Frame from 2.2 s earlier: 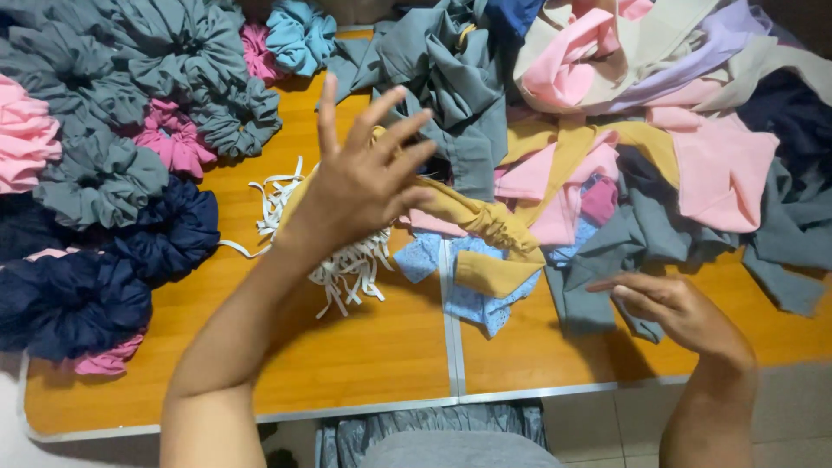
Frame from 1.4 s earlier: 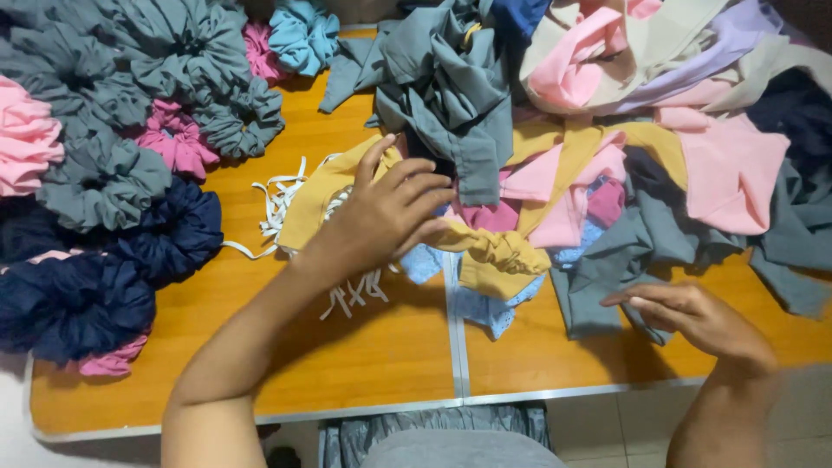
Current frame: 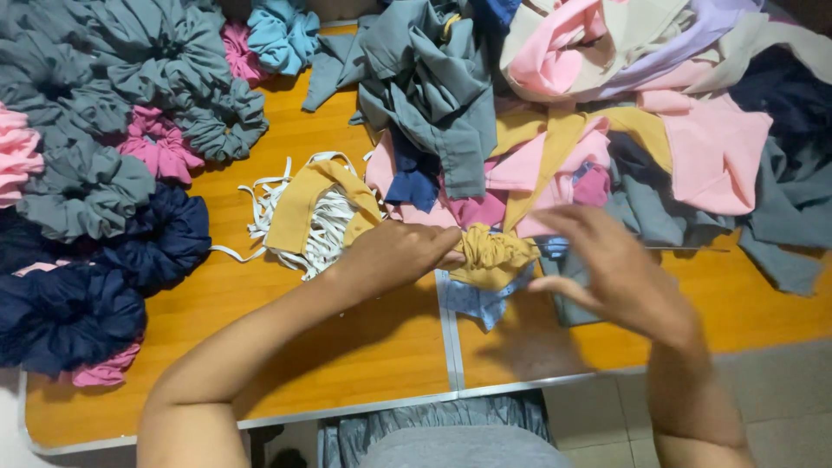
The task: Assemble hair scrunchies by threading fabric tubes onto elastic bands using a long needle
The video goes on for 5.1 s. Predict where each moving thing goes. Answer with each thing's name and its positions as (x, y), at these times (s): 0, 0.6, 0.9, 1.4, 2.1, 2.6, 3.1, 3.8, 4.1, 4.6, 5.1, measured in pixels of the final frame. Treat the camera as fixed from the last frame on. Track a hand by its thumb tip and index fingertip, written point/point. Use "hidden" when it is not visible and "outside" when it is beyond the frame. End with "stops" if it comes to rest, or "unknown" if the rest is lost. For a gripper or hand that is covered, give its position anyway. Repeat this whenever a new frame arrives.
mustard yellow fabric tube: (471, 244) (474, 259) (476, 265) (459, 267) (479, 234) (471, 240) (482, 232) (466, 216) (477, 208) (468, 162) (519, 198)
long metal needle: (559, 248) (628, 277) (630, 289) (601, 276) (639, 258) (594, 261) hidden hidden hidden hidden hidden
left hand: (460, 262)/(442, 243) (458, 257)/(459, 245) (451, 266)/(447, 250) (443, 258)/(432, 251) (392, 236)/(381, 222) (447, 249)/(425, 231) (413, 226)/(392, 203) (304, 139)/(350, 106) (327, 194)/(335, 175) (255, 140)/(262, 33) (415, 177)/(412, 165)
right hand: (536, 285)/(537, 217) (487, 276)/(492, 239) (516, 278)/(520, 251) (470, 286)/(456, 221) (640, 272)/(629, 253) (594, 271)/(594, 258) (649, 275)/(647, 259) (665, 266)/(664, 252) (675, 260)/(669, 251) (691, 248)/(689, 250) (675, 255)/(681, 254)

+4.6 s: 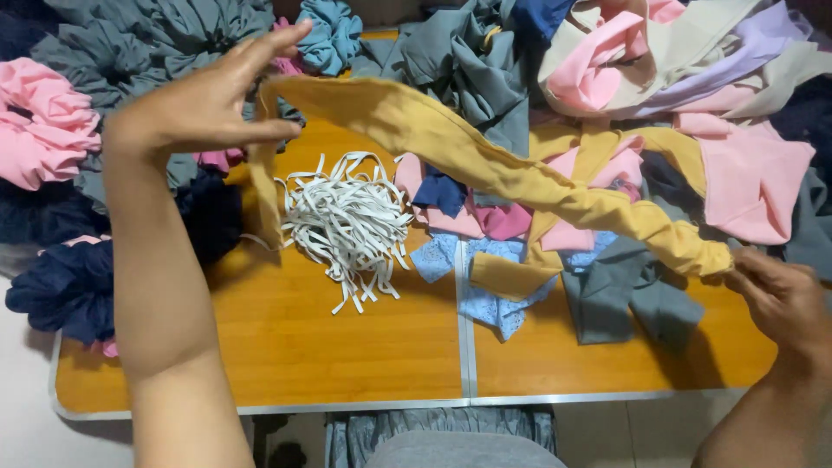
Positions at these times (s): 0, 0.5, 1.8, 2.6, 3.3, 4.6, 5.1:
mustard yellow fabric tube: (501, 169) (547, 209) (451, 229) (535, 233) (506, 243) (526, 240) (524, 226)
left hand: (303, 132)/(318, 32) (448, 180)/(445, 168) (589, 255)/(551, 239) (536, 225)/(487, 224) (475, 240)/(439, 213) (481, 205)/(475, 216) (466, 210)/(480, 198)
right hand: (720, 272)/(718, 275) (703, 279)/(709, 278) (636, 282)/(629, 265) (638, 274)/(633, 268) (658, 290)/(655, 288) (658, 290)/(649, 280) (656, 282)/(650, 273)

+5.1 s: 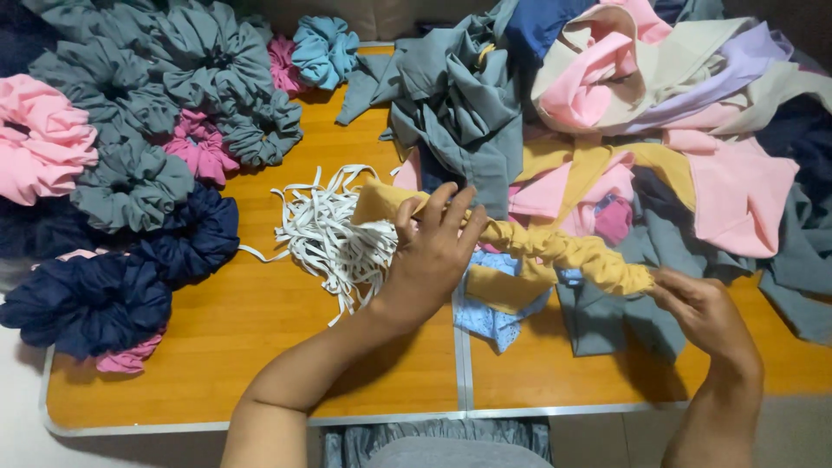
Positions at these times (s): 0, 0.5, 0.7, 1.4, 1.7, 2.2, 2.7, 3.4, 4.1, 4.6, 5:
mustard yellow fabric tube: (520, 241) (518, 248) (528, 251) (514, 233) (508, 229) (510, 244) (513, 260) (520, 248) (454, 238) (501, 248) (504, 216)
left hand: (464, 227)/(477, 215) (494, 233)/(492, 232) (510, 235)/(509, 236) (403, 204)/(439, 170) (362, 191)/(366, 179) (403, 223)/(407, 174) (444, 250)/(445, 249) (524, 273)/(513, 201) (558, 267)/(530, 238) (483, 228)/(465, 229) (396, 182)/(387, 159)
right hand: (650, 294)/(644, 286) (639, 290)/(634, 283) (631, 288)/(623, 283) (643, 291)/(636, 287) (645, 291)/(638, 283) (644, 301)/(638, 294) (645, 300)/(640, 290) (626, 292)/(619, 287) (606, 294)/(598, 282) (608, 288)/(601, 277) (621, 279)/(617, 285)

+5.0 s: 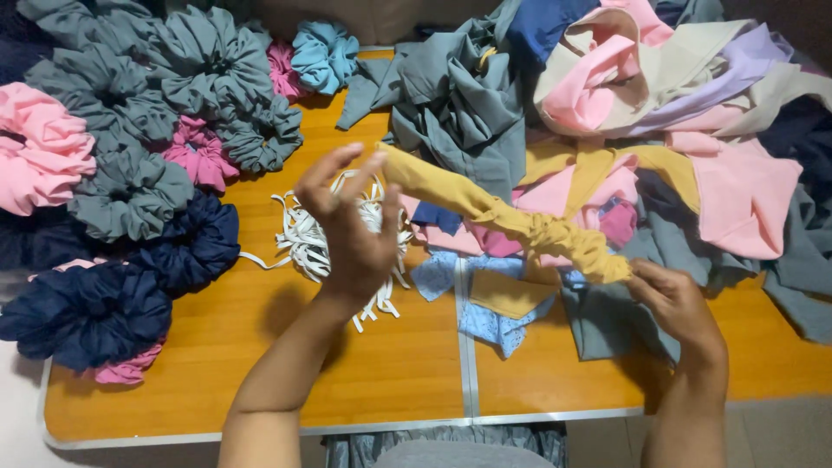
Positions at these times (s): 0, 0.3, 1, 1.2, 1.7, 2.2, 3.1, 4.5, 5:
mustard yellow fabric tube: (507, 217) (503, 208) (495, 214) (495, 221) (487, 210) (436, 193) (317, 138) (449, 207) (488, 256)
long metal needle: hidden hidden hidden hidden hidden (598, 267) (572, 219) (573, 209) (573, 209)
left hand: (402, 185)/(393, 162) (392, 167)/(382, 151) (406, 180)/(387, 184) (395, 182)/(378, 187) (378, 195)/(369, 187) (281, 153)/(284, 147) (177, 123)/(160, 110) (404, 209)/(390, 190) (457, 248)/(447, 230)
right hand: (626, 279)/(621, 286) (620, 269)/(614, 274) (609, 269)/(596, 261) (610, 270)/(595, 264) (613, 270)/(600, 263) (634, 279)/(619, 283) (674, 263)/(659, 260) (494, 225)/(491, 201) (474, 235)/(475, 226)

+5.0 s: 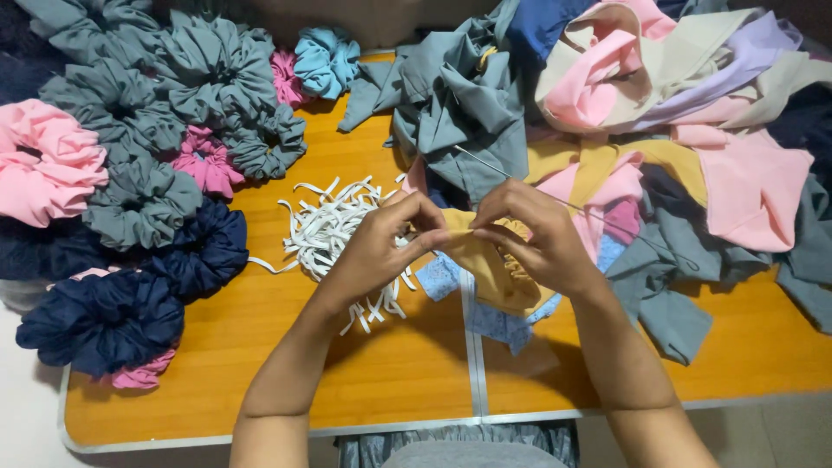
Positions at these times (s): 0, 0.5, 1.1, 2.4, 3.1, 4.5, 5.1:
mustard yellow fabric tube: (487, 254) (484, 260) (475, 270) (471, 211) (452, 209) (464, 220) (436, 211)
left hand: (456, 247)/(447, 229) (458, 251)/(449, 246) (465, 298)/(450, 280) (351, 171)/(325, 183) (396, 181)/(373, 156) (441, 228)/(449, 207) (275, 178)/(284, 187)
right hand: (473, 233)/(474, 225) (473, 233)/(462, 229) (463, 259)/(475, 249) (516, 217)/(510, 214) (511, 229)/(487, 210) (465, 242)/(467, 210) (539, 230)/(524, 198)

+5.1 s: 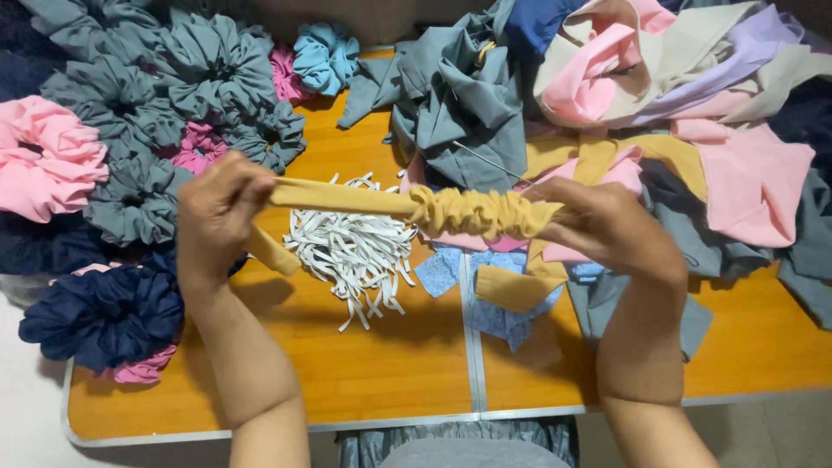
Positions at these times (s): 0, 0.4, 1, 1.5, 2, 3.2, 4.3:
mustard yellow fabric tube: (435, 208) (472, 219) (466, 218) (428, 201) (477, 201) (483, 191) (397, 166)
left hand: (276, 175)/(284, 184) (421, 255)/(425, 248) (365, 233)/(374, 239) (336, 203)/(336, 209) (395, 234)/(406, 216) (310, 182)/(306, 192) (246, 126)/(261, 147)
right hand: (538, 227)/(523, 195) (524, 211)/(509, 196) (579, 227)/(563, 157) (535, 223)/(509, 215) (567, 244)/(540, 168) (580, 225)/(577, 213) (515, 220)/(502, 164)

